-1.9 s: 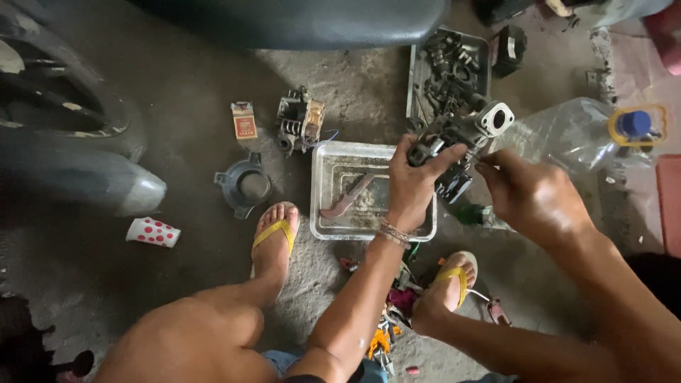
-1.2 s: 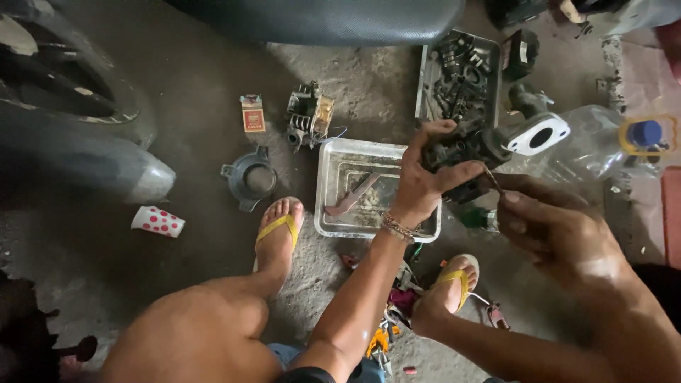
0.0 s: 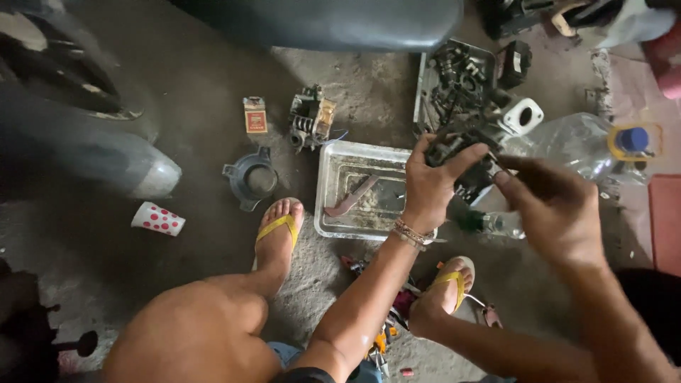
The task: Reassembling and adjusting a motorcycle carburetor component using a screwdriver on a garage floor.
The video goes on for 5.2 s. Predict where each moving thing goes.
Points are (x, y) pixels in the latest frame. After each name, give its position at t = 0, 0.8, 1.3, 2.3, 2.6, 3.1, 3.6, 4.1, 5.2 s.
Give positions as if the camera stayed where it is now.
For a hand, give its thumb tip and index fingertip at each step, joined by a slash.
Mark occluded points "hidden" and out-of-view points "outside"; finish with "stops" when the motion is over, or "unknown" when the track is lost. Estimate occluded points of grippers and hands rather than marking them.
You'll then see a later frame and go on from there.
long thin screwdriver: (513, 176) (499, 178) (513, 178) (516, 181) (509, 187) (520, 200) (524, 179) stops
left hand: (475, 157)/(455, 144) (459, 163)/(440, 142) (478, 168)/(458, 139) (487, 172)/(470, 134) (481, 174)/(465, 134) (465, 157)/(465, 138) (447, 155)/(457, 148) (438, 150)/(446, 142) (443, 156)/(450, 149)
right hand: (503, 182)/(502, 161) (490, 182)/(479, 173) (525, 183)/(508, 165) (524, 187)/(518, 173) (515, 188)/(497, 191) (523, 227)/(519, 177) (511, 184)/(514, 173) (520, 193)/(512, 172) (523, 192)/(526, 177)

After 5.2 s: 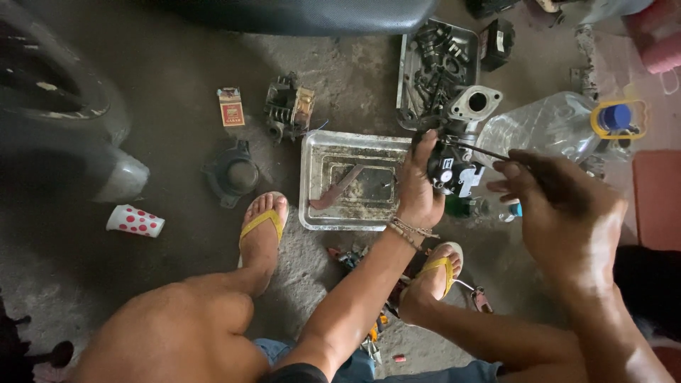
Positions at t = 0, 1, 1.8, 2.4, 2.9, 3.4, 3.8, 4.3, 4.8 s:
metal carburetor with intake flange: (455, 141) (448, 141) (444, 128) (440, 130) (438, 129) (441, 131) (435, 125) stops
long thin screwdriver: (507, 161) (504, 164) (509, 161) (510, 157) (503, 157) (511, 165) (496, 179) (504, 164) (501, 174)
left hand: (429, 142)/(437, 134) (428, 139)/(429, 132) (419, 128)/(420, 116) (419, 131)/(413, 123) (411, 129)/(416, 124) (419, 133)/(415, 125) (417, 133)/(407, 125) (408, 129)/(405, 127) (415, 131)/(409, 123)
right hand: (510, 176)/(513, 160) (507, 166)/(496, 148) (533, 160)/(521, 159) (542, 155)/(514, 152) (522, 170)/(509, 158) (525, 172)/(523, 166) (519, 187)/(504, 188) (522, 175)/(518, 163) (511, 198)/(508, 185)

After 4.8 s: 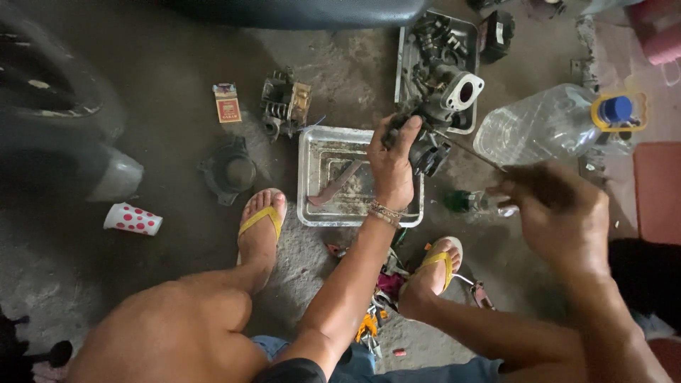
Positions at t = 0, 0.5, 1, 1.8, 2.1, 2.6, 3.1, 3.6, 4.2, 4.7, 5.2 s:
metal carburetor with intake flange: (433, 121) (435, 120) (432, 117) (432, 119) (437, 123) (432, 119) (440, 120) (442, 122) (445, 121) (449, 123) (443, 123)
long thin screwdriver: (500, 169) (507, 168) (499, 163) (497, 171) (498, 179) (485, 165) (488, 183) (505, 174) (508, 168) (502, 175) (524, 165)
left hand: (413, 126)/(407, 118) (417, 125)/(412, 122) (408, 123)/(403, 118) (404, 124)/(403, 120) (408, 128)/(404, 119) (397, 126)/(403, 118) (414, 123)/(411, 117) (417, 126)/(412, 120) (423, 127)/(416, 118) (433, 130)/(420, 122) (422, 124)/(416, 122)
right hand: (511, 193)/(508, 180) (528, 173)/(544, 146) (506, 186)/(506, 169) (504, 188)/(506, 172) (518, 189)/(511, 178) (504, 184)/(493, 172) (494, 208)/(494, 190) (511, 189)/(511, 175) (504, 189)/(516, 166) (537, 182)/(520, 191) (545, 181)/(527, 167)

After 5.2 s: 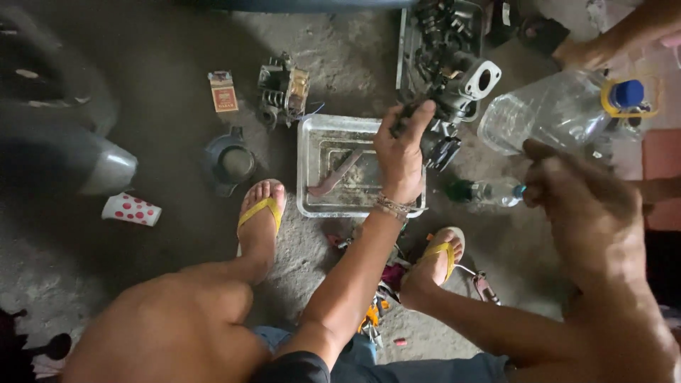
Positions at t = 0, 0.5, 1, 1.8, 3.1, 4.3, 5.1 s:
metal carburetor with intake flange: (447, 111) (448, 111) (451, 114) (449, 115) (454, 115) (452, 108) (515, 124)
long thin screwdriver: (532, 154) (533, 157) (525, 158) (517, 157) (520, 154) (507, 169) (597, 176)
left hand: (425, 112)/(419, 109) (414, 108)/(418, 105) (427, 115)/(422, 103) (435, 118)/(424, 119) (426, 112)/(430, 103) (424, 112)/(417, 99) (508, 162)/(479, 94)
right hand: (554, 171)/(535, 156) (552, 178)/(557, 159) (543, 174)/(544, 160) (535, 183)/(534, 164) (539, 175)/(538, 161) (511, 179)/(513, 154) (538, 150)/(560, 135)

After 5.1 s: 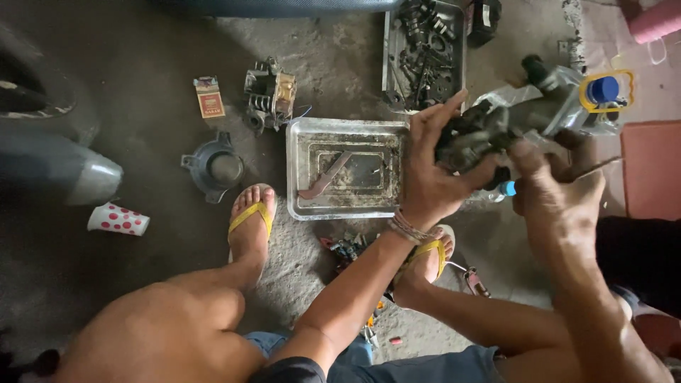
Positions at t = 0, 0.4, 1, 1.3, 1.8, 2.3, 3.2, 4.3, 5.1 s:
metal carburetor with intake flange: (500, 126) (502, 127) (493, 129) (476, 147) (470, 159) (499, 146) (457, 134) (441, 130) (443, 131)
long thin screwdriver: (580, 176) (572, 170) (551, 183) (518, 194) (512, 195) (554, 180) (553, 171) (512, 167) (509, 157)
left hand: (494, 163)/(464, 96) (492, 165)/(461, 95) (477, 153)/(466, 109) (470, 154)/(467, 125) (476, 165)/(470, 140) (436, 111)/(431, 77) (425, 152)/(460, 121) (454, 159)/(398, 97) (461, 158)/(392, 100)
right hand: (523, 151)/(543, 135) (515, 154)/(507, 159) (510, 164)/(524, 148) (495, 165)/(494, 136) (494, 183)/(493, 155) (517, 172)/(525, 157) (548, 195)/(547, 175) (516, 178)/(526, 159) (518, 165)/(512, 154)

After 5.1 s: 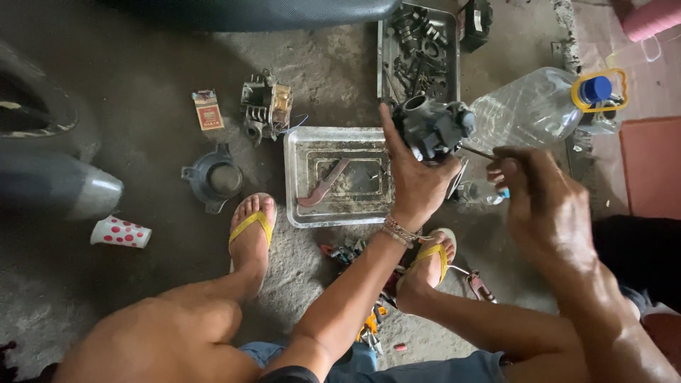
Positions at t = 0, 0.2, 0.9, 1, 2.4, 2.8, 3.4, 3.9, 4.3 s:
metal carburetor with intake flange: (435, 136) (433, 135) (428, 134) (427, 134) stops
long thin screwdriver: (500, 160) (502, 160) (499, 168) (499, 161) (498, 159) (479, 165) (475, 160) (481, 164) (489, 160)
left hand: (454, 161)/(384, 107) (453, 163)/(390, 105) (450, 158)/(386, 104) (449, 158)/(386, 106) (445, 150)/(375, 110) (439, 155)/(385, 97) (431, 152)/(385, 90) (432, 154)/(402, 97) (435, 144)/(392, 103)
right hand: (509, 167)/(503, 156) (510, 179)/(521, 160) (505, 181)/(511, 162) (501, 183)/(507, 164) (516, 155)/(515, 160) (502, 174)/(483, 164) (497, 170)/(479, 156) (490, 173)/(480, 159) (499, 168)/(497, 134)

